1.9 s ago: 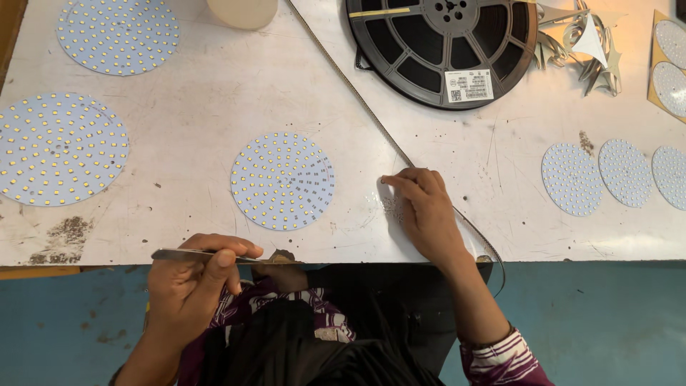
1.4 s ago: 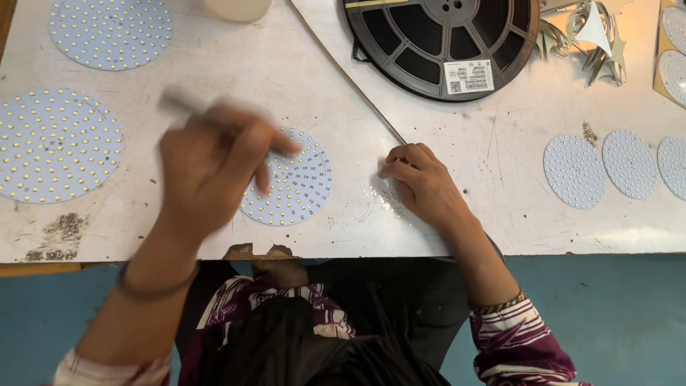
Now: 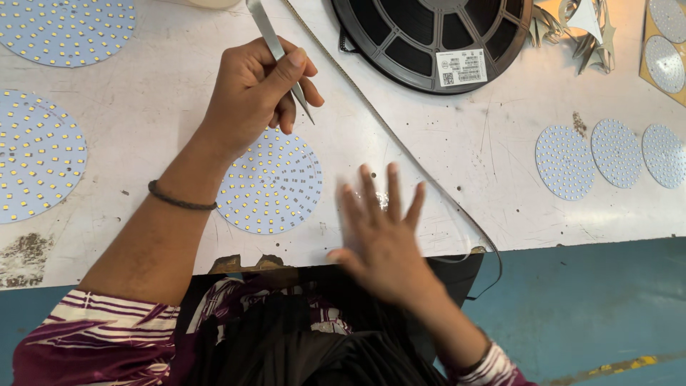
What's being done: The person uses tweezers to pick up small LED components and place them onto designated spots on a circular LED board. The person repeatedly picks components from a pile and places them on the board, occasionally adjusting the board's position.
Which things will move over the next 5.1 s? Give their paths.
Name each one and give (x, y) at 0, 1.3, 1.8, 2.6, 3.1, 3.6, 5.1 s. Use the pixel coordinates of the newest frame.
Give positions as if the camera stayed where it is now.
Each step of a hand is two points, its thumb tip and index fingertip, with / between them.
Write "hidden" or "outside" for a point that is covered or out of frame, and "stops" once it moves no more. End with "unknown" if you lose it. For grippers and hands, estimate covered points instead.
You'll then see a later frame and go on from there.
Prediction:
metal tweezers: (280, 57) hidden hidden (218, 43) (215, 49) (216, 53) (216, 58)
pile of small yellow LED chips: (375, 199) hidden hidden (405, 194) (395, 193) (388, 199) (388, 199)
right hand: (329, 252)/(347, 185) (406, 218)/(390, 186) (412, 213)/(404, 194) (407, 195)/(399, 189) (412, 189)/(399, 182) (432, 214)/(419, 194) (409, 192)/(398, 172)

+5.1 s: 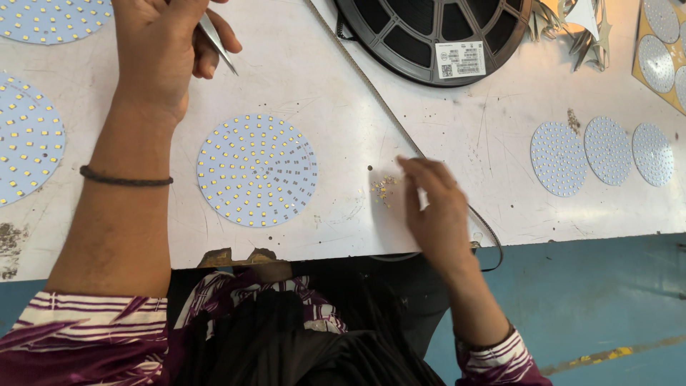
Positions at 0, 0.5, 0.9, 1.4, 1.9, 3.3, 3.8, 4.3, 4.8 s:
metal tweezers: (209, 30) (206, 33) (204, 36) (201, 39) (197, 42) (204, 44) (208, 51) stops
pile of small yellow LED chips: (384, 188) (404, 177) (387, 189) (367, 203) (355, 198) (354, 202) (347, 216) (353, 209) (355, 208)
right hand: (406, 184)/(396, 163) (389, 214)/(377, 182) (388, 202)/(384, 196) (379, 196)/(373, 188) (380, 193)/(374, 186) (367, 215)/(361, 203) (364, 212)/(362, 204) (382, 203)/(371, 196) (383, 204)/(362, 188)

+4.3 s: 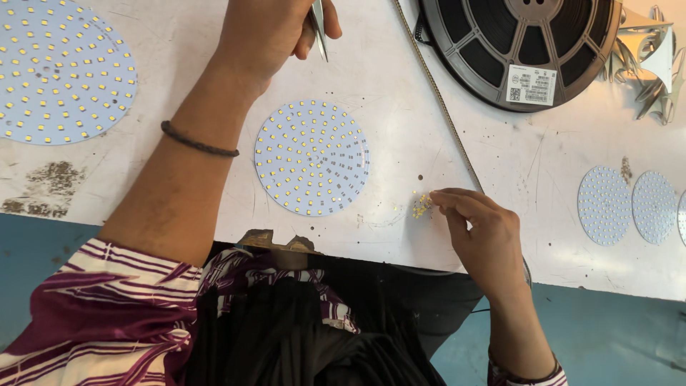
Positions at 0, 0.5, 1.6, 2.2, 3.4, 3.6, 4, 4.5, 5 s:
metal tweezers: (318, 19) (323, 18) (326, 13) (409, 106) (473, 225) (465, 232) (463, 239) (444, 224) (438, 233)
round, partly filled LED board: (312, 158) (312, 158) (312, 158) (312, 158) (312, 158) (324, 150) (343, 156) stops
pile of small yellow LED chips: (421, 205) (423, 205) (421, 193) (418, 205) (416, 190) stops
left hand: outside/(329, 4) outside/(337, 2) outside (432, 108)/(420, 113) (247, 149)/(232, 107) (277, 110)/(260, 79) (400, 54)/(387, 50) (405, 91)/(401, 90) (403, 104)/(397, 98)
right hand: (447, 205)/(437, 196) (448, 205)/(431, 186) (446, 205)/(428, 177) (436, 213)/(441, 201) (452, 214)/(456, 207) (447, 216)/(454, 219) (441, 220)/(447, 223) (426, 206)/(431, 206) (420, 211)/(431, 213)

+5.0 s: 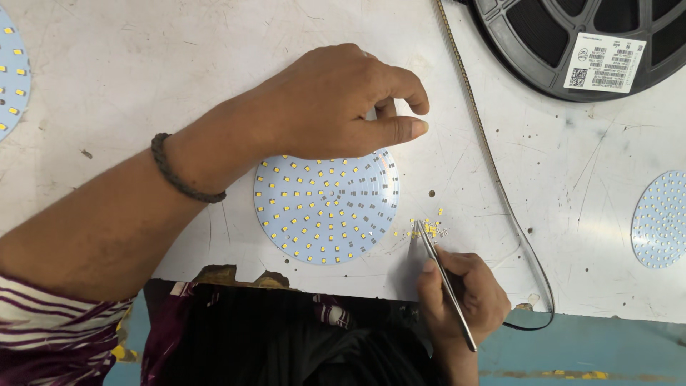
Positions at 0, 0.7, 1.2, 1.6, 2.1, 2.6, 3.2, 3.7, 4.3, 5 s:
metal tweezers: (447, 285) (448, 288) (415, 305) (408, 308) (432, 303) (392, 312) (383, 312) (442, 305) (446, 298) (505, 289)
left hand: (417, 131)/(412, 113) (411, 125)/(405, 100) (412, 124)/(403, 103) (405, 127)/(401, 105) (409, 131)/(405, 109) (403, 130)/(401, 107) (399, 132)/(400, 109) (401, 136)/(402, 112) (401, 146)/(399, 125) (402, 147)/(399, 127)
right hand: (429, 253)/(442, 256) (429, 259)/(442, 259) (387, 282)/(405, 282) (383, 283)/(401, 282) (414, 272)/(429, 276) (378, 283)/(394, 285) (366, 285)/(383, 287) (413, 280)/(428, 279) (425, 271)/(438, 276) (519, 298)/(501, 297)

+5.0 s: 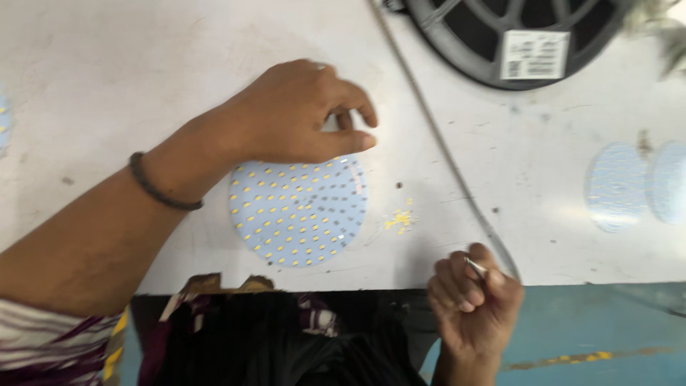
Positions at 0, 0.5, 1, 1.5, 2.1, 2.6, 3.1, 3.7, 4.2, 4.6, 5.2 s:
metal tweezers: (477, 269) (404, 292) (390, 289) (408, 297) (422, 285) (426, 286) (422, 286) (420, 280) (419, 279) (415, 279) (404, 275)
right hand: (489, 275)/(474, 277) (388, 277)/(400, 275) (365, 268)/(383, 267) (383, 269)/(397, 267) (402, 260)/(417, 264) (406, 259)/(422, 266) (403, 262)/(419, 268) (403, 257)/(416, 260) (399, 259)/(415, 265) (395, 260)/(410, 262) (376, 266)/(391, 260)

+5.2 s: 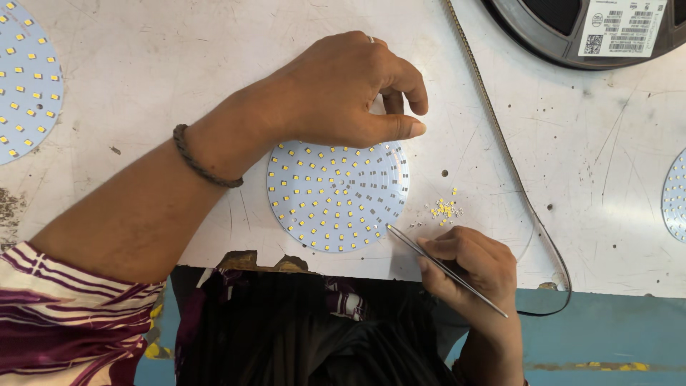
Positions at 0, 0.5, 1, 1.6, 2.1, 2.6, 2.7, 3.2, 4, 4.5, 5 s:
metal tweezers: (447, 270) (471, 277) (467, 272) (466, 271) (465, 268) (428, 264) (427, 263) (449, 266) (489, 255) (481, 261) (393, 264)
left hand: (412, 131)/(410, 113) (413, 130)/(411, 110) (415, 132)/(412, 113) (414, 133)/(410, 113) (410, 129)/(409, 109) (408, 133)/(406, 115) (407, 134)/(406, 115) (412, 132)/(410, 113) (418, 137)/(413, 115) (417, 153)/(409, 137) (412, 164)/(396, 151)
right hand: (416, 258)/(433, 253) (440, 256)/(452, 251) (447, 246)/(461, 248) (447, 247)/(460, 251) (445, 244)/(456, 247) (402, 247)/(415, 243) (399, 246)/(414, 240) (428, 243)/(438, 238) (467, 226)/(482, 231) (453, 235)/(462, 230) (367, 244)/(384, 242)

